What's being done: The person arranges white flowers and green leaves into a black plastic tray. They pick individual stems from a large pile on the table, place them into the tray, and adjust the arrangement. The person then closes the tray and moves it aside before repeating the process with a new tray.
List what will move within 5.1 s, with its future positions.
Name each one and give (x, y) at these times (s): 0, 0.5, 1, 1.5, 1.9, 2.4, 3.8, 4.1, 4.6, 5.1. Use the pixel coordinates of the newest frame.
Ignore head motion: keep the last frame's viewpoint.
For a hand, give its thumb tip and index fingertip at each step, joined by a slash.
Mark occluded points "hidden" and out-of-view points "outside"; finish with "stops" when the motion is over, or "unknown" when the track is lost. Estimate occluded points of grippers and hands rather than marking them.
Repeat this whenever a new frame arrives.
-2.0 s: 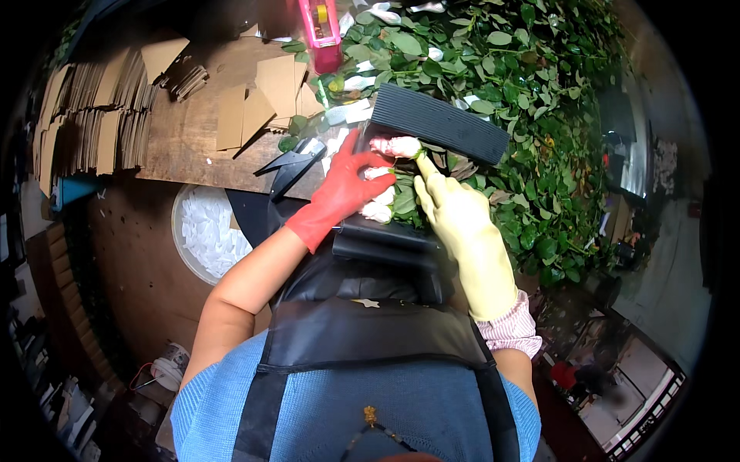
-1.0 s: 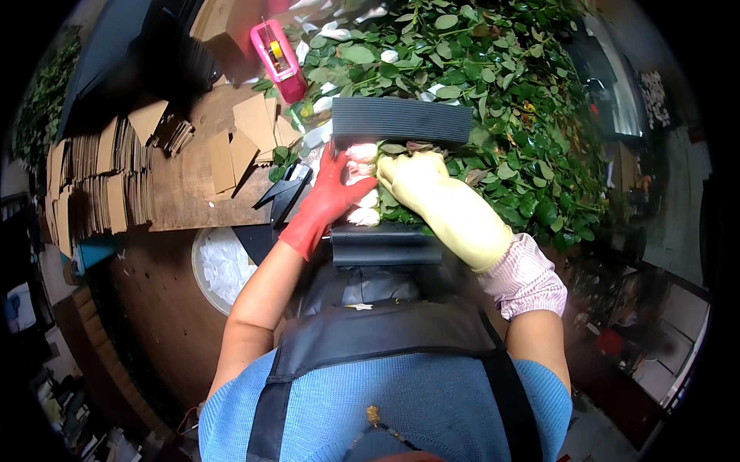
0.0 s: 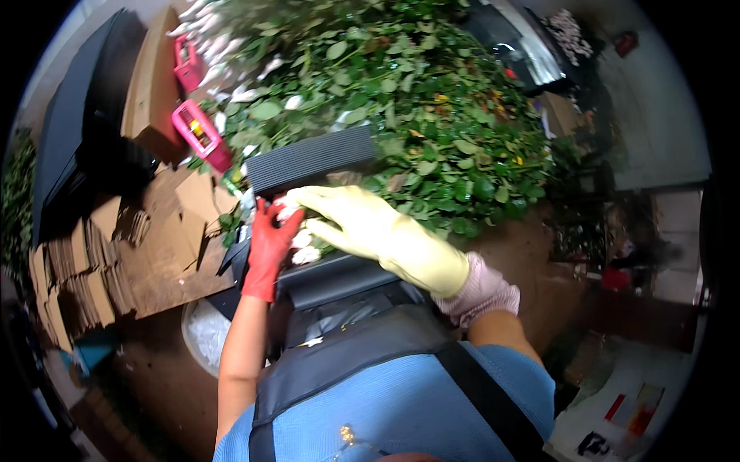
black corrugated wrapping sheet: (330, 277) (343, 272) (319, 225) (331, 249) (333, 211) stops
brown cardboard divider: (194, 229) (194, 229) (194, 229) (194, 229) (185, 237) (287, 239) (306, 219) stops
leafy rose stem: hidden hidden hidden hidden hidden hidden hidden hidden (362, 112) (386, 79)
leafy rose stem: hidden hidden hidden hidden hidden hidden (369, 95) (369, 111) (364, 112) (359, 112)
left hand: (301, 215)/(281, 207) (300, 212)/(264, 198) (269, 228)/(268, 224) (335, 242)/(329, 190) (338, 233)/(334, 195) (335, 228)/(332, 196) (308, 253)/(309, 231) (308, 255)/(308, 232) (306, 253)/(308, 230) (302, 250)/(305, 229)
right hand: (318, 225)/(307, 200) (432, 274)/(412, 269) (344, 222)/(343, 203) (333, 240)/(344, 237) (194, 241)/(197, 237) (302, 239)/(311, 240) (378, 83)/(372, 79) (392, 118)/(389, 118) (362, 128)/(355, 122) (405, 86)/(381, 65)

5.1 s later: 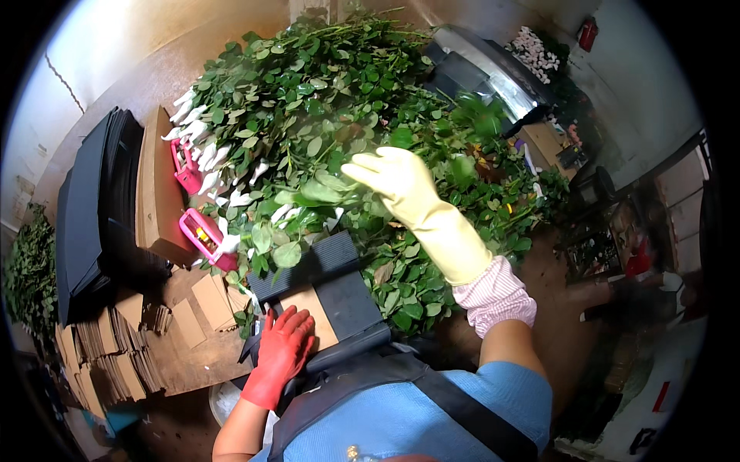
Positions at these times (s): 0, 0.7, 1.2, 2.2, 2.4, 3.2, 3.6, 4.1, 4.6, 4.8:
leafy rose stem: (353, 191) (407, 292) (397, 300) stops
leafy rose stem: hidden hidden hidden hidden hidden hidden (316, 134) (314, 148) (354, 152) (348, 132)
bunch of leafy rose stems: (318, 64) (318, 64) (318, 64) (260, 60) (269, 66) (319, 173) (299, 196) stops
left hand: (311, 339)/(312, 320) (317, 341)/(314, 321) (311, 347)/(310, 325) (311, 355)/(317, 338) (312, 356)/(316, 337) (316, 344)/(315, 324) (321, 349)/(318, 326) stops
right hand: (379, 181)/(352, 167) (441, 279)/(424, 260) (326, 139)/(324, 142) (292, 68)/(270, 45) (291, 58)/(287, 58) (366, 191)/(355, 178) (324, 154)/(317, 129) (350, 156)/(328, 148) (412, 168)/(385, 154) (411, 158)/(397, 141)

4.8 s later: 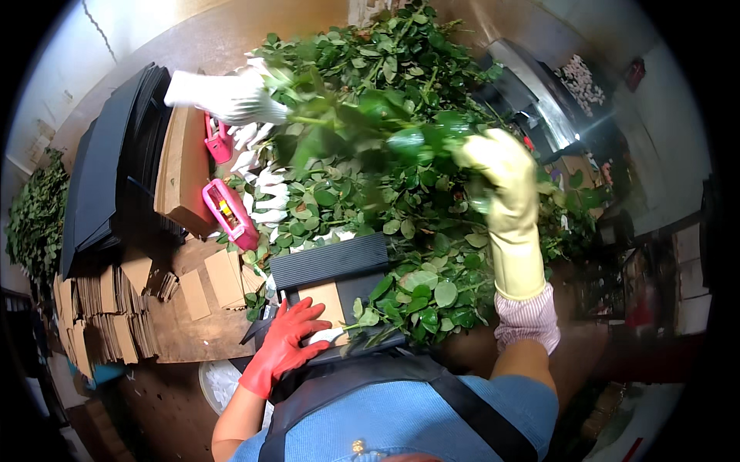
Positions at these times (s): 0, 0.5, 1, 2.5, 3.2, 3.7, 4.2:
leafy rose stem: (410, 133) (330, 69) stops
open peach rose on a stem: hidden (376, 169) (361, 174) (355, 181) (528, 201) (379, 170) (557, 174)
left hand: (329, 347)/(331, 326) (329, 349)/(331, 327) (333, 346)/(334, 324) (334, 349)/(339, 335) (340, 327)/(340, 317) (337, 328)/(339, 318) (329, 330)/(326, 321)
right hand: (471, 175)/(461, 155) (388, 167)/(380, 156) (399, 165)/(377, 154) (391, 186)/(382, 177) (501, 204)/(491, 181) (443, 171)/(413, 154) (586, 160)/(576, 148)

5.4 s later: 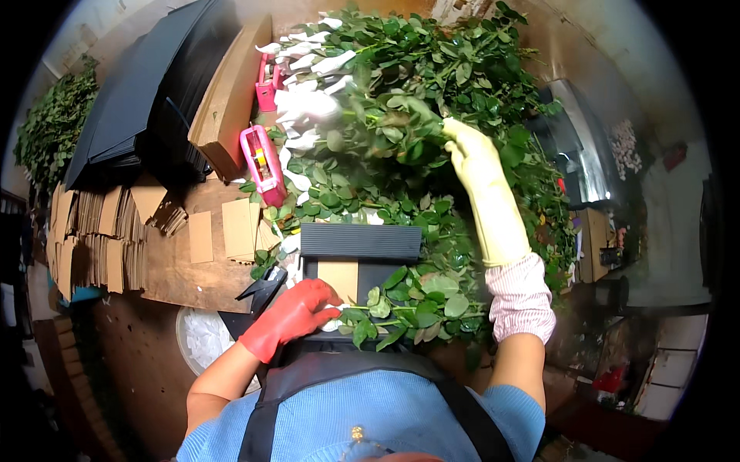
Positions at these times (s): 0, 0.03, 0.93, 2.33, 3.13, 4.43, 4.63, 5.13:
leafy rose stem: (416, 125) (422, 123) (438, 291) (409, 306) stops
leafy rose stem: hidden hidden hidden (430, 161) (415, 290) stops
leafy rose stem: hidden hidden hidden hidden (447, 180) (427, 278) stops
leafy rose stem: hidden hidden hidden hidden hidden (426, 173) (422, 162) (456, 133)
white mesh bud sleeves: hidden hidden hidden hidden hidden (347, 164) (347, 164) (356, 116)
left hand: (337, 314)/(337, 305) (337, 314)/(337, 304) (337, 313)/(342, 270) (335, 297)/(338, 283) (333, 297)/(356, 276) (335, 286)/(340, 274) (332, 284)/(336, 265) (336, 279)/(336, 263)
right hand: (452, 143)/(446, 128) (458, 142)/(453, 126) (474, 294)/(454, 281) (466, 171)/(451, 153) (459, 197)/(454, 175) (462, 241)/(441, 223) (443, 163)/(437, 156) (504, 150)/(489, 132)

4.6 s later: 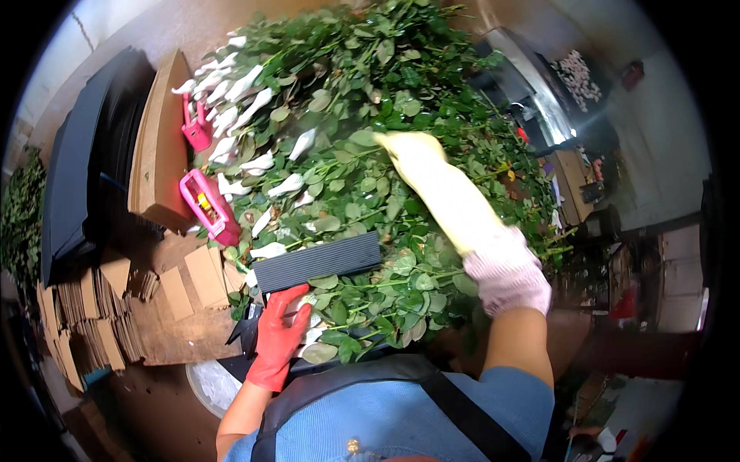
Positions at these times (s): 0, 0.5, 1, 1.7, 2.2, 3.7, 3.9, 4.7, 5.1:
leafy rose stem: (361, 343) (361, 343) (361, 343) (361, 343) (361, 343) (361, 343) (361, 343) (337, 342) (338, 339)
leafy rose stem: (387, 318) (387, 318) (387, 318) (387, 318) (387, 318) (337, 319) (332, 325) (311, 334) (311, 334)
leafy rose stem: (370, 156) (395, 117) (401, 262) (358, 277) (342, 276) (329, 288) stops
white mesh bud sleeves: (287, 185) (273, 138) (293, 297) (296, 289) (252, 312) (278, 350) (233, 357) (238, 381) (209, 401)
left hand: (308, 309)/(306, 289) (311, 302)/(307, 286) (323, 296)/(312, 277) (314, 297)/(301, 283) (255, 308)/(252, 299) (308, 331)/(299, 322) (258, 331)/(260, 325) (236, 348)/(246, 347) (287, 349)/(248, 315)
right hand: (391, 151)/(384, 144) (451, 120)/(430, 106) (450, 265)/(435, 241) (330, 285)/(343, 276) (332, 293)/(341, 278) (345, 324)/(354, 313) (346, 328)/(354, 319) (341, 346)/(344, 336) (349, 340)/(353, 333)

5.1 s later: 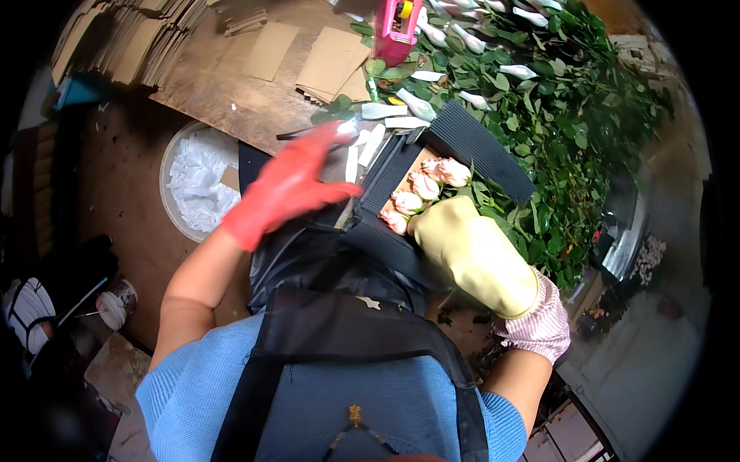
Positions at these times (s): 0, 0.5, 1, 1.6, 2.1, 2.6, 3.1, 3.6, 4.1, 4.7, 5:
brown cardboard divider: (330, 60) (330, 60) (330, 60) (330, 60) (330, 60) (330, 60) (330, 60) (330, 60) (333, 63) (462, 172) (430, 195)
leafy rose stem: (435, 191) (435, 191) (423, 194) (424, 194) (420, 195) (420, 195) (420, 195) hidden hidden hidden hidden
leafy rose stem: (437, 172) (437, 172) (437, 172) (437, 172) (427, 177) (419, 174) (407, 171) hidden hidden hidden hidden
leafy rose stem: (483, 187) (483, 187) (483, 187) (483, 187) (483, 187) (483, 187) (451, 173) (444, 167) hidden hidden hidden
left hand: (351, 197)/(344, 130) (394, 228)/(404, 163) (397, 218)/(405, 168) (410, 201)/(402, 178) (409, 200)/(405, 147) (415, 179)/(400, 148) (408, 184)/(400, 154) (417, 187)/(408, 158) (427, 170)/(418, 129) (427, 179)/(412, 152) (401, 162)/(401, 140)
right hand: (429, 242)/(432, 238) (416, 220)/(427, 216) (426, 207)/(438, 205) (444, 212)/(456, 191) (432, 186)/(438, 191) (444, 206)/(445, 188) (444, 195)/(445, 156) (437, 177)/(444, 167) (344, 68)/(333, 52) (482, 174)/(479, 190) (451, 193)/(451, 205)

